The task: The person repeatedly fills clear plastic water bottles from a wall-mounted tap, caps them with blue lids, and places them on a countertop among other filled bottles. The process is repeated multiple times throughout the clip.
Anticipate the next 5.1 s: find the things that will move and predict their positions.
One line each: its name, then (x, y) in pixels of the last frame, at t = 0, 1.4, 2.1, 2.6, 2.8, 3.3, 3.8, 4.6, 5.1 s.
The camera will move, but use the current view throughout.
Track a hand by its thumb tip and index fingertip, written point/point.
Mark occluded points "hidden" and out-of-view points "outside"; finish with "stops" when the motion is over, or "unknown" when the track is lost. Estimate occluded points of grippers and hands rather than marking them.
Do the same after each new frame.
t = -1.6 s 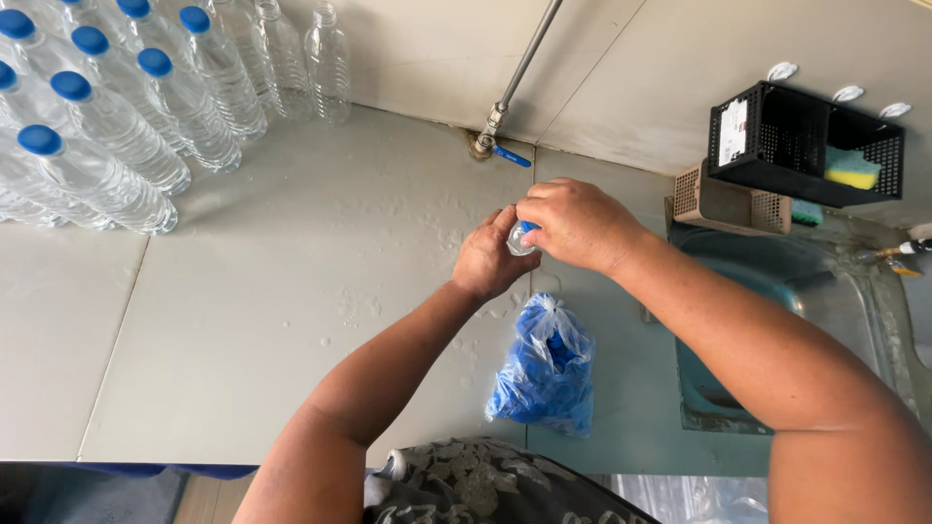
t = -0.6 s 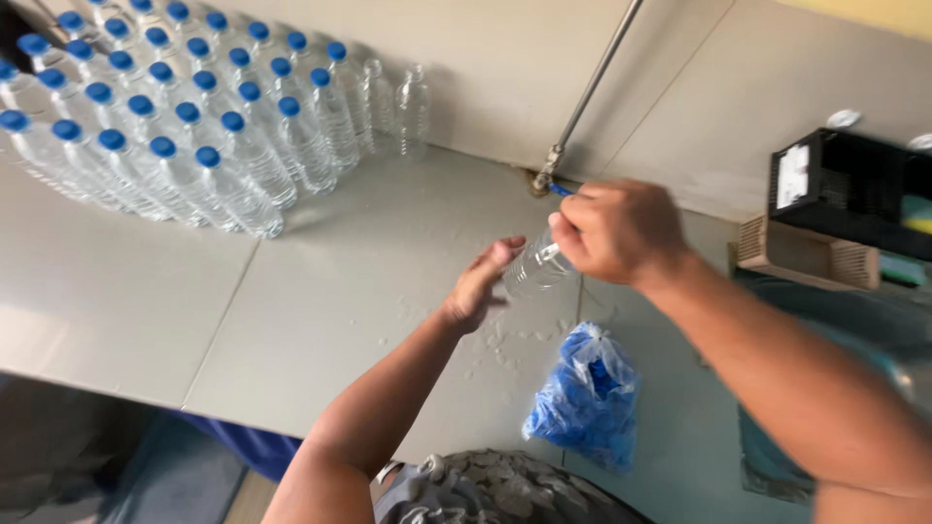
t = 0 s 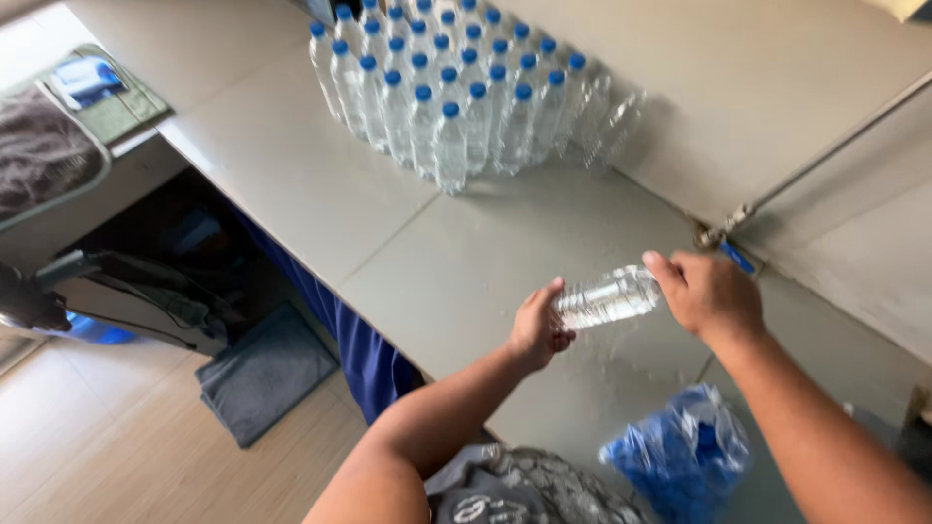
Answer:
clear plastic bottle: (609, 298) (521, 189) (500, 149) stops
clear plastic bottle: (617, 132) (617, 132) (611, 125) (637, 210) (642, 250) (691, 306) (691, 313) (695, 306) (706, 302)
blue bottle cap: hidden (539, 143) (507, 106) stops
blue tap lever: (738, 258) (738, 258) (738, 258) (738, 258) (738, 258) (725, 244) (732, 239) (724, 238) (723, 234)
left hand: (564, 278)/(561, 293) (457, 241)/(448, 232) (503, 202)/(495, 178) (570, 222)/(572, 185) (657, 270)/(660, 222) (724, 330)/(716, 288) (734, 334)/(728, 289) (723, 326)/(724, 277) (732, 327)/(732, 279)
right hand: (654, 257)/(684, 289) (528, 149)/(545, 143) (613, 103)/(641, 94) (640, 185)/(661, 173) (647, 244)/(662, 227) (725, 239)/(721, 244) (732, 240)/(728, 253) (726, 234)/(725, 252) (726, 232)/(733, 249)

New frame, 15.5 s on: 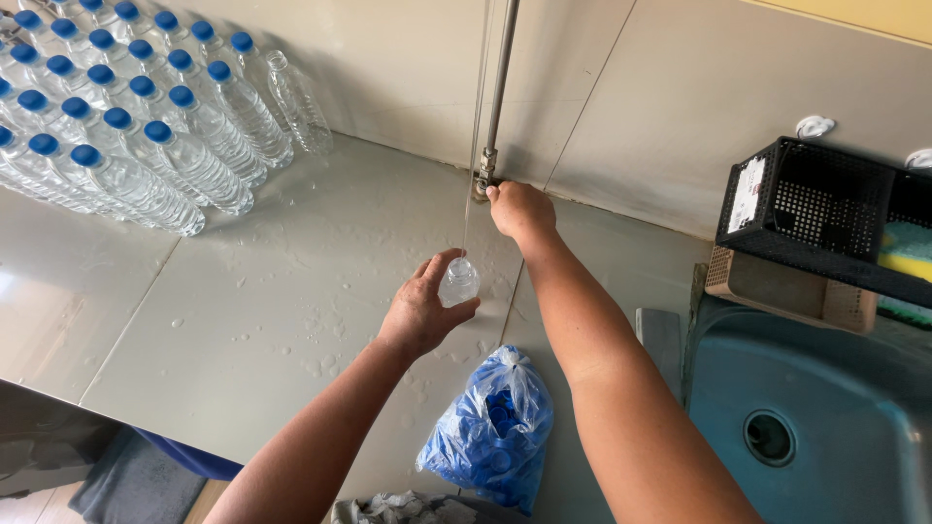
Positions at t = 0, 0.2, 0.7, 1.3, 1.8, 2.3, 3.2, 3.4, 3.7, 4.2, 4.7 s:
clear plastic bottle: (459, 282) (459, 283) (455, 281) (456, 288) (456, 288) (456, 288) (468, 279) (475, 278) (462, 280) (351, 360) (311, 353)
blue bottle cap: hidden hidden hidden hidden (392, 411) (399, 363) (417, 257) (422, 257) (431, 261) (308, 321) (270, 330)
left hand: (480, 304)/(462, 252) (478, 304)/(462, 253) (473, 303)/(459, 250) (414, 360)/(399, 320) (408, 388)/(423, 400) (440, 342)/(441, 354) (480, 301)/(477, 260) (481, 301)/(483, 255) (484, 306)/(481, 259) (382, 376)/(414, 309) (301, 279)/(379, 295)
right hand: (493, 189)/(502, 205) (492, 190)/(500, 205) (504, 232)/(523, 212) (496, 426)/(512, 428) (414, 387)/(421, 377) (430, 359)/(429, 337) (455, 274)/(452, 255) (451, 278)/(469, 266) (451, 265)/(481, 268) (345, 305)/(401, 307) (333, 295)/(377, 315)

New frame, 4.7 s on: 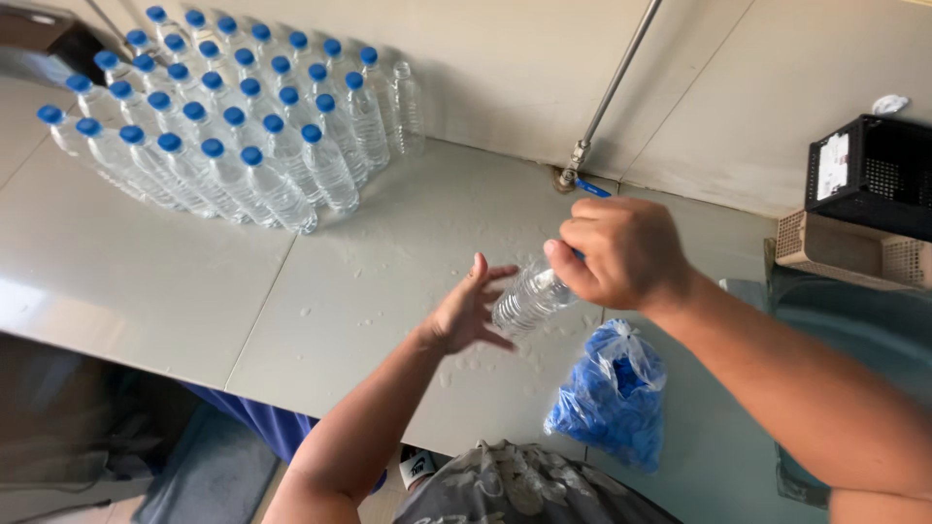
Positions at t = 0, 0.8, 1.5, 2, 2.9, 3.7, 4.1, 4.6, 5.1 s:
clear plastic bottle: (533, 297) (486, 293) (443, 289) (315, 193) (328, 205) stops
clear plastic bottle: (408, 109) (408, 109) (408, 109) (408, 109) (444, 165) (576, 265) stops
blue bottle cap: (577, 253) hidden hidden (298, 164) stops
left hand: (478, 248)/(518, 268) (454, 279)/(451, 288) (464, 322)/(436, 265) (342, 203)/(294, 179) (426, 250)/(386, 228) (603, 283)/(595, 238) stops
right hand: (556, 245)/(594, 260) (519, 255)/(552, 275) (464, 246)/(485, 264) (421, 233)/(442, 230) (439, 140)/(449, 128) (580, 179)/(581, 191) stops

